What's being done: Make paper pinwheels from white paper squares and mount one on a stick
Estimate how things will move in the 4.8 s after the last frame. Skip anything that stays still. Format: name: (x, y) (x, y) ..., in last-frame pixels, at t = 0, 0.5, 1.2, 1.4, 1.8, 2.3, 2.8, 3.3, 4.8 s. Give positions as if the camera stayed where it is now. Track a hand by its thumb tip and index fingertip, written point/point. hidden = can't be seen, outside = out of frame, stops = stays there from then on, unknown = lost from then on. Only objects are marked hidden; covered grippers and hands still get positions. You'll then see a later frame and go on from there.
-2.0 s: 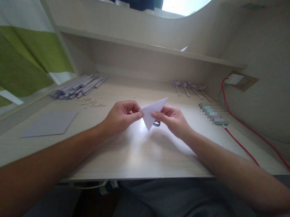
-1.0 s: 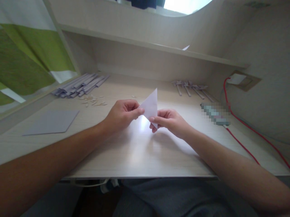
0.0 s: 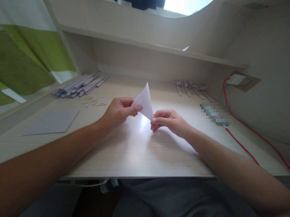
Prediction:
folded white paper square: (145, 102) (147, 105) (150, 112) (151, 115) (151, 121) (151, 124) (150, 125) (150, 121) (150, 111)
left hand: (143, 107)/(139, 113) (146, 113)/(142, 118) (147, 116)/(143, 123) (148, 117)/(144, 125) (149, 122)/(145, 128) (149, 125)/(144, 131) (148, 125)/(143, 131) (148, 118)/(141, 126) (145, 110)/(137, 120)
right hand: (150, 121)/(153, 124) (151, 119)/(151, 123) (152, 116)/(153, 121) (153, 115)/(151, 118) (154, 112)/(153, 116) (157, 109)/(158, 116) (159, 108)/(159, 115) (160, 104)/(159, 113) (152, 117)/(153, 122)

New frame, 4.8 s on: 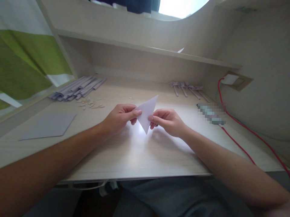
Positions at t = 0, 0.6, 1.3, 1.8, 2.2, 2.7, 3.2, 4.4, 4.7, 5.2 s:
folded white paper square: (146, 113) (145, 108) (142, 103) (144, 110) (145, 115) (146, 116) (148, 113) (150, 114) (150, 121) (146, 116)
left hand: (142, 112)/(134, 122) (141, 109)/(133, 119) (140, 109)/(134, 118) (133, 110)/(135, 92) (137, 113)/(141, 104) (140, 113)/(136, 118) (144, 118)/(140, 124) (145, 119)/(146, 116) (145, 118)/(147, 115) (140, 111)/(142, 108)
right hand: (149, 118)/(149, 124) (147, 121)/(150, 128) (151, 113)/(153, 117) (157, 112)/(158, 115) (157, 113)/(158, 117) (155, 107)/(153, 115) (149, 115)/(149, 111) (151, 116)/(151, 113) (150, 119)/(151, 118) (154, 114)/(149, 110)

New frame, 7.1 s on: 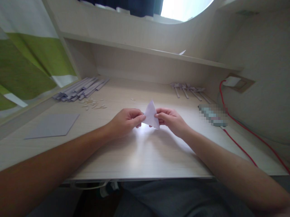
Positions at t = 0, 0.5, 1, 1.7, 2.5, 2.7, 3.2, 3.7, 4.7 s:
folded white paper square: (151, 116) (150, 114) (152, 111) (150, 111) (146, 123) (146, 123) (146, 123) (146, 126) (146, 126)
left hand: (145, 117)/(141, 126) (144, 112)/(137, 123) (144, 114)/(140, 121) (144, 112)/(140, 119) (145, 117)/(146, 120) (144, 116)/(145, 119) (144, 117)/(146, 121) (146, 118)/(148, 122) (146, 119)/(148, 122)
right hand: (154, 116)/(151, 116) (152, 113)/(153, 119) (155, 110)/(153, 114) (153, 113)/(151, 114) (152, 116)/(151, 117) (152, 116)/(152, 117) (152, 117)/(152, 118) (150, 120)/(150, 122) (148, 119)/(151, 123)

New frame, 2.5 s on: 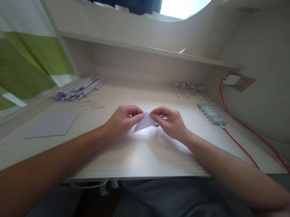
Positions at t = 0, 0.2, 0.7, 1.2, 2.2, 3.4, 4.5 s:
left hand: (144, 116)/(145, 119) (143, 116)/(144, 119) (143, 116)/(145, 120) (145, 118)/(147, 121) (145, 119)/(147, 121) (145, 118)/(146, 121) (143, 112)/(142, 113)

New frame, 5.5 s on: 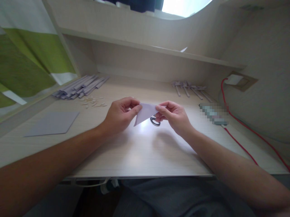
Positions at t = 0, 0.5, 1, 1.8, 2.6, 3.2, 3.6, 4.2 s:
folded white paper square: (145, 112) (144, 111) (145, 102) (149, 113) (149, 110) (150, 113) stops
left hand: (143, 107)/(142, 109) (142, 106)/(141, 105) (140, 106)/(140, 101) (142, 115)/(145, 113) (145, 111)/(144, 108) (145, 113)/(145, 115) (145, 114)/(144, 116) (143, 115)/(142, 117)
right hand: (156, 106)/(158, 109) (158, 105)/(158, 107) (156, 112)/(158, 108) (153, 112)/(153, 113) (155, 109)/(155, 111) (155, 111)/(154, 113) (157, 108)/(157, 112) (159, 106)/(160, 107)

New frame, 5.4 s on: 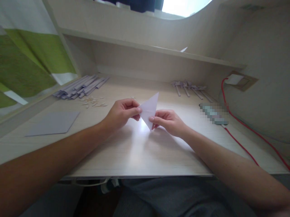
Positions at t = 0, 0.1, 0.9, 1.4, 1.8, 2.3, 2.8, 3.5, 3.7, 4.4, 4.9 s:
folded white paper square: (149, 110) (149, 110) (147, 104) (150, 109) (151, 111) (151, 111) (152, 120) (169, 132) (168, 112) (161, 99) (163, 102)
left hand: (144, 111)/(141, 113) (144, 110)/(140, 111) (143, 107)/(141, 108) (144, 112)/(143, 115) (144, 112)/(143, 115) (145, 113)/(143, 109) (147, 117)/(146, 122) (170, 127)/(161, 131) (170, 105)/(162, 112) (158, 95)/(157, 100) (161, 98)/(157, 103)
right hand: (150, 117)/(150, 121) (149, 119)/(149, 123) (149, 120)/(152, 122) (153, 113)/(152, 118) (154, 113)/(154, 113) (154, 112)/(155, 110) (154, 110)/(155, 116) (172, 110)/(172, 119) (170, 102)/(169, 113) (166, 105)/(166, 111) (168, 105)/(167, 111)

